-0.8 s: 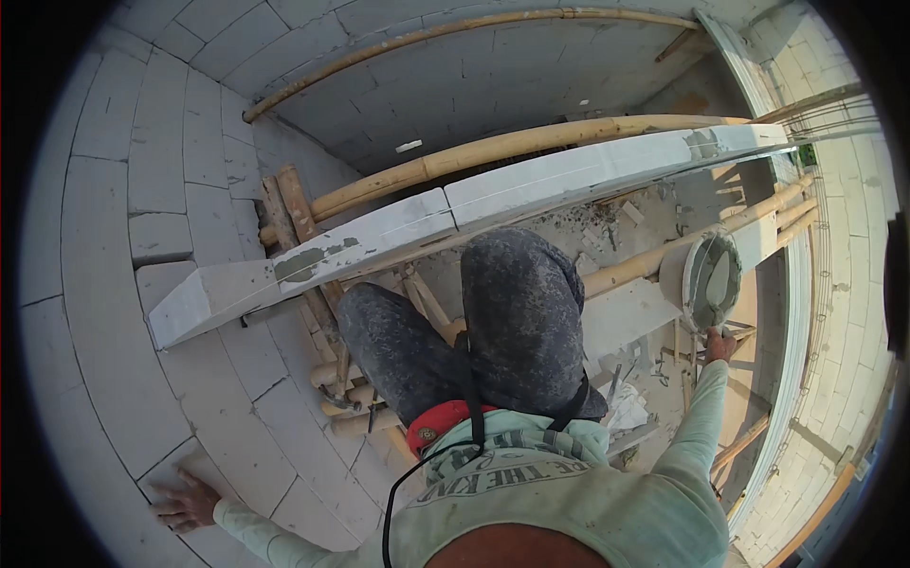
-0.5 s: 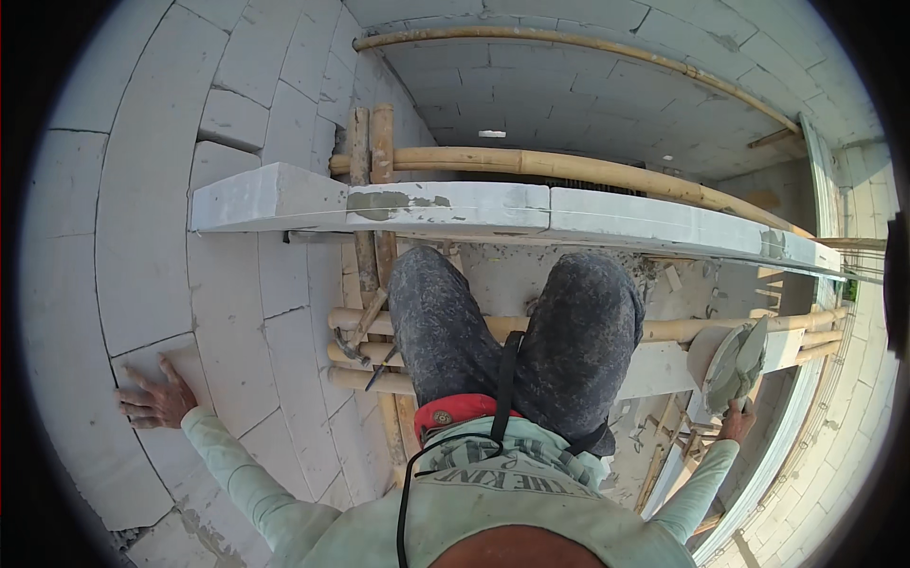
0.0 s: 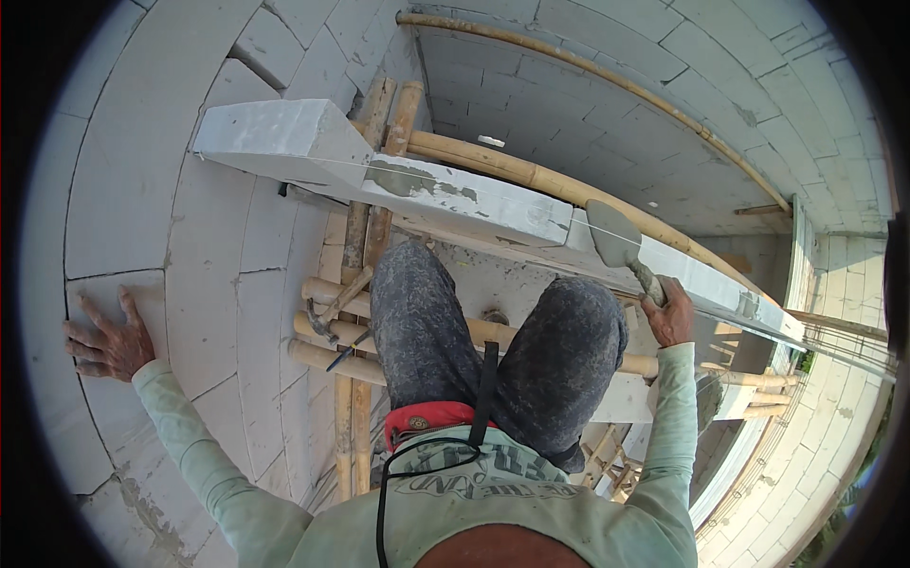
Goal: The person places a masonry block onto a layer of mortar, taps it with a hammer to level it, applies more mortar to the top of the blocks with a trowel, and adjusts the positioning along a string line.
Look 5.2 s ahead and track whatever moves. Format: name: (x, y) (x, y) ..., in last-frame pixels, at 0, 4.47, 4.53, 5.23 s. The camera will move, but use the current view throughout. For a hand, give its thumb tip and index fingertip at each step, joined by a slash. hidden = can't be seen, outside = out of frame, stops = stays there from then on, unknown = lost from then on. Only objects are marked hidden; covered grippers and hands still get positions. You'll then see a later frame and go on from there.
mortar trowel with wooden handle: (628, 256) (676, 424) (676, 425) (708, 382)
right hand: (647, 296)/(657, 278) (659, 442)/(657, 446) (662, 437)/(657, 442) (692, 412)/(693, 409)

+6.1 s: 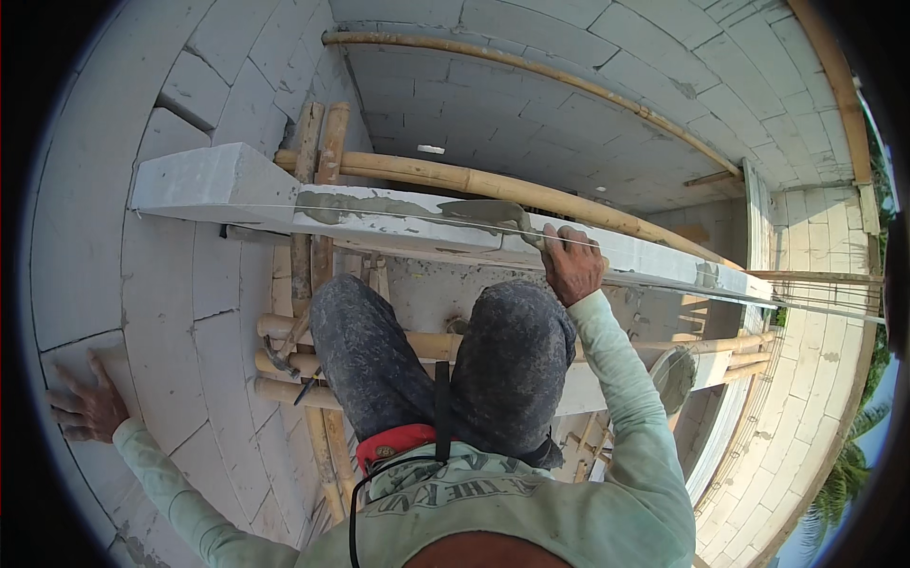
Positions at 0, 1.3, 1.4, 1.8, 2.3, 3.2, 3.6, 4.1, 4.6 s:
mortar trowel with wooden handle: (512, 223) (666, 413) (659, 404) (640, 405) (653, 408) (629, 264) (584, 243) (589, 246) (704, 380)
right hand: (548, 244)/(548, 223) (656, 429)/(662, 435) (654, 422)/(658, 425) (639, 416)/(644, 419) (640, 430)/(639, 431) (643, 299)/(653, 279) (612, 272)/(613, 251) (610, 284)/(620, 261) (686, 402)/(694, 400)

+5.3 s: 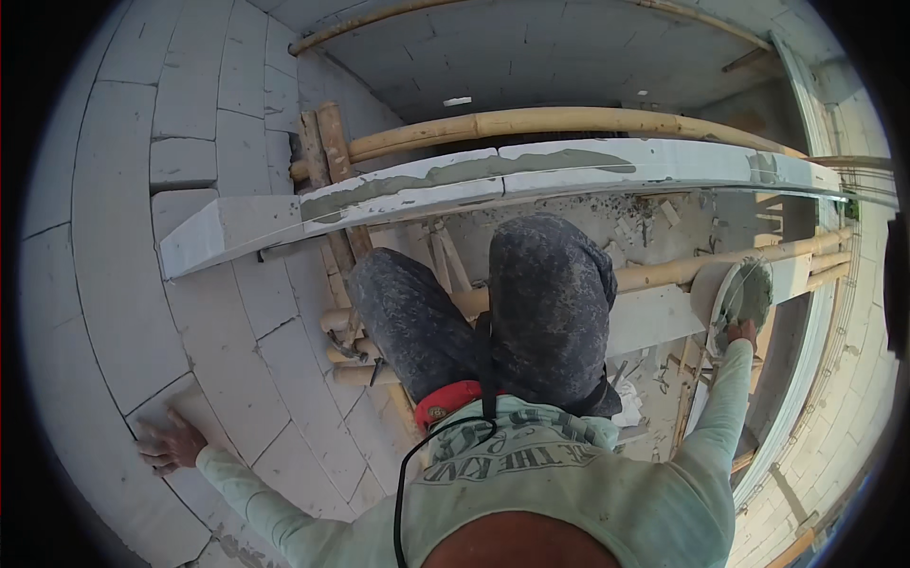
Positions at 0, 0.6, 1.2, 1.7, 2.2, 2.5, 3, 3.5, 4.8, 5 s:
mortar trowel with wooden handle: (737, 305) (737, 307) (658, 226) (481, 200) (331, 240) (299, 254) (302, 274) (274, 263) (767, 219) (770, 317)
right hand: (726, 317)/(731, 313) (733, 327)/(734, 328) (679, 276)/(680, 264) (532, 233)/(529, 211) (338, 299)/(353, 275) (282, 298)/(298, 273) (284, 329)/(300, 304) (257, 317)/(270, 294) (752, 270)/(763, 264) (753, 332)/(756, 331)

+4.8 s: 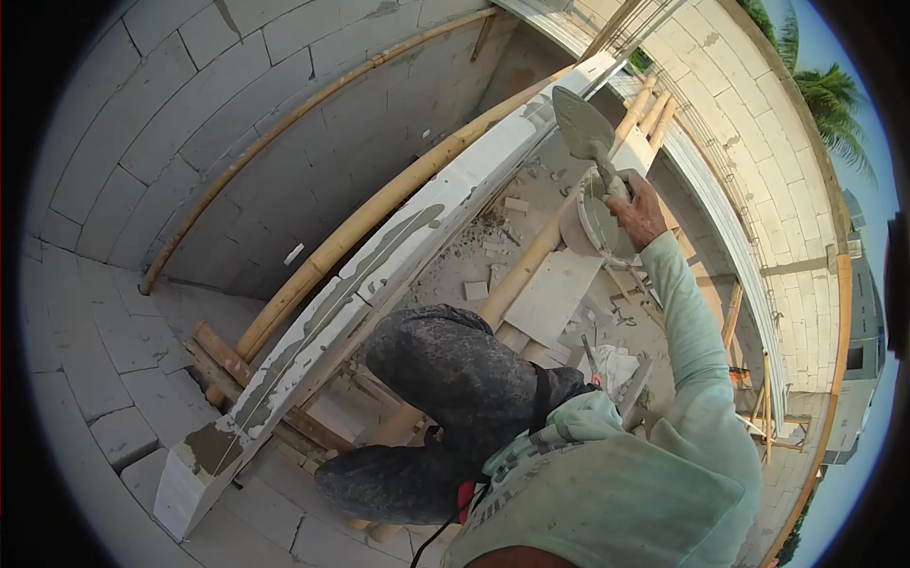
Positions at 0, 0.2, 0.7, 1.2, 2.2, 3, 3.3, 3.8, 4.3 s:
mortar trowel with wooden handle: (594, 148) (664, 210) hidden hidden (633, 246) (545, 228) (433, 297) (304, 371) (274, 431)
right hand: (611, 195)/(617, 182) (661, 232)/(664, 229) (635, 253)/(637, 244) unknown

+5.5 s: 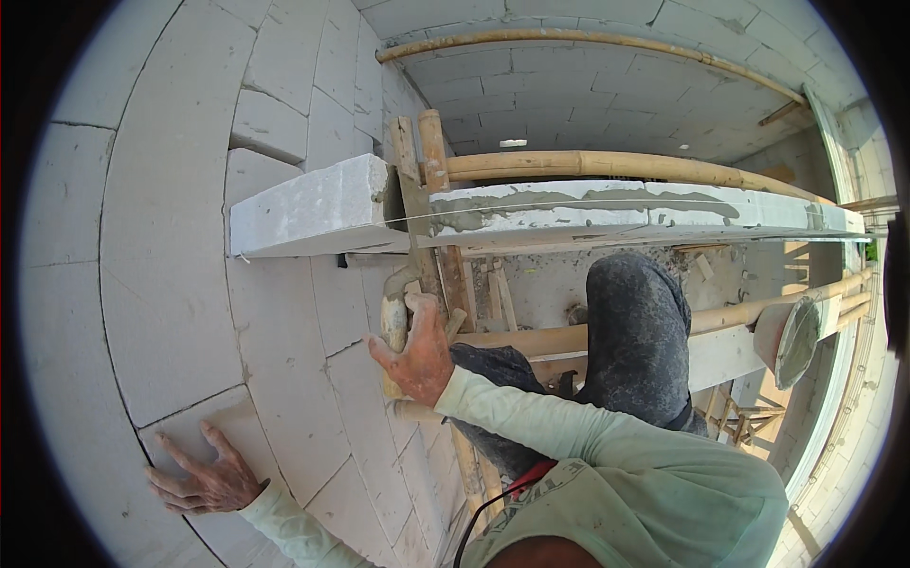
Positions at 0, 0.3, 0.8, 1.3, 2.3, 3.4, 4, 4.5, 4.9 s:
mortar trowel with wooden handle: (415, 256) (493, 242) (807, 286) (789, 351) (775, 358) stops
left hand: (200, 416)/(156, 425) (197, 420)/(155, 430) (200, 409)/(153, 422) (189, 407)/(149, 420) (258, 482)/(203, 450) (414, 412)/(397, 375) (530, 435)/(517, 384) stops
right hand: (377, 335)/(408, 293) (467, 308)/(495, 275) (778, 303)/(785, 306) (784, 363)/(784, 353) (795, 460)/(794, 461) (655, 504)/(654, 506) (621, 466)/(631, 463) (617, 462)/(628, 461) (610, 466)/(626, 461)

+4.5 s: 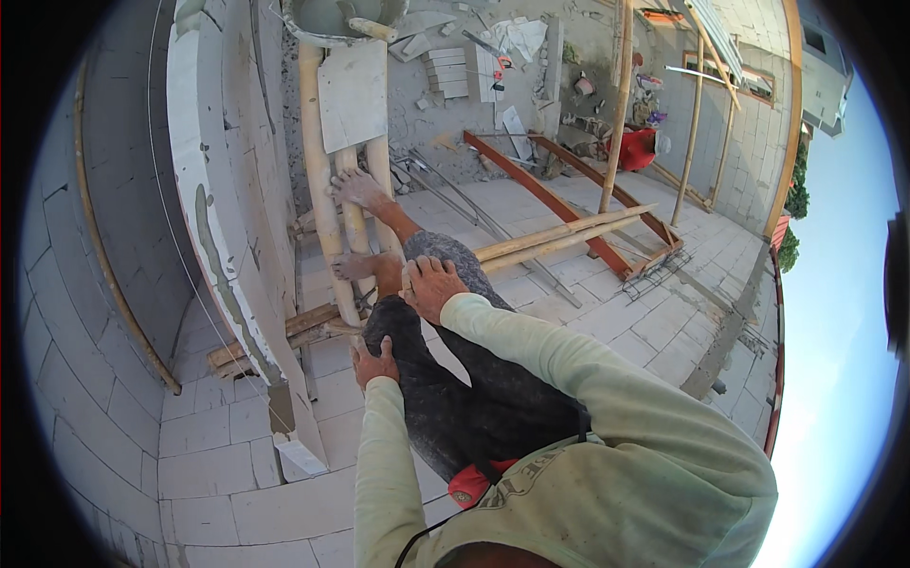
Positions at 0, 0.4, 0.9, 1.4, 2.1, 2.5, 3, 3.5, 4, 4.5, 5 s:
left hand: (387, 336)/(358, 335) (389, 338)/(360, 337) (390, 337)/(362, 336) (387, 337)/(358, 336) (369, 337)/(343, 331) (335, 339)/(308, 331) (344, 323)/(316, 311) (353, 340)/(328, 328) (387, 345)/(360, 328) (384, 393)/(359, 378) (366, 443)/(344, 432)

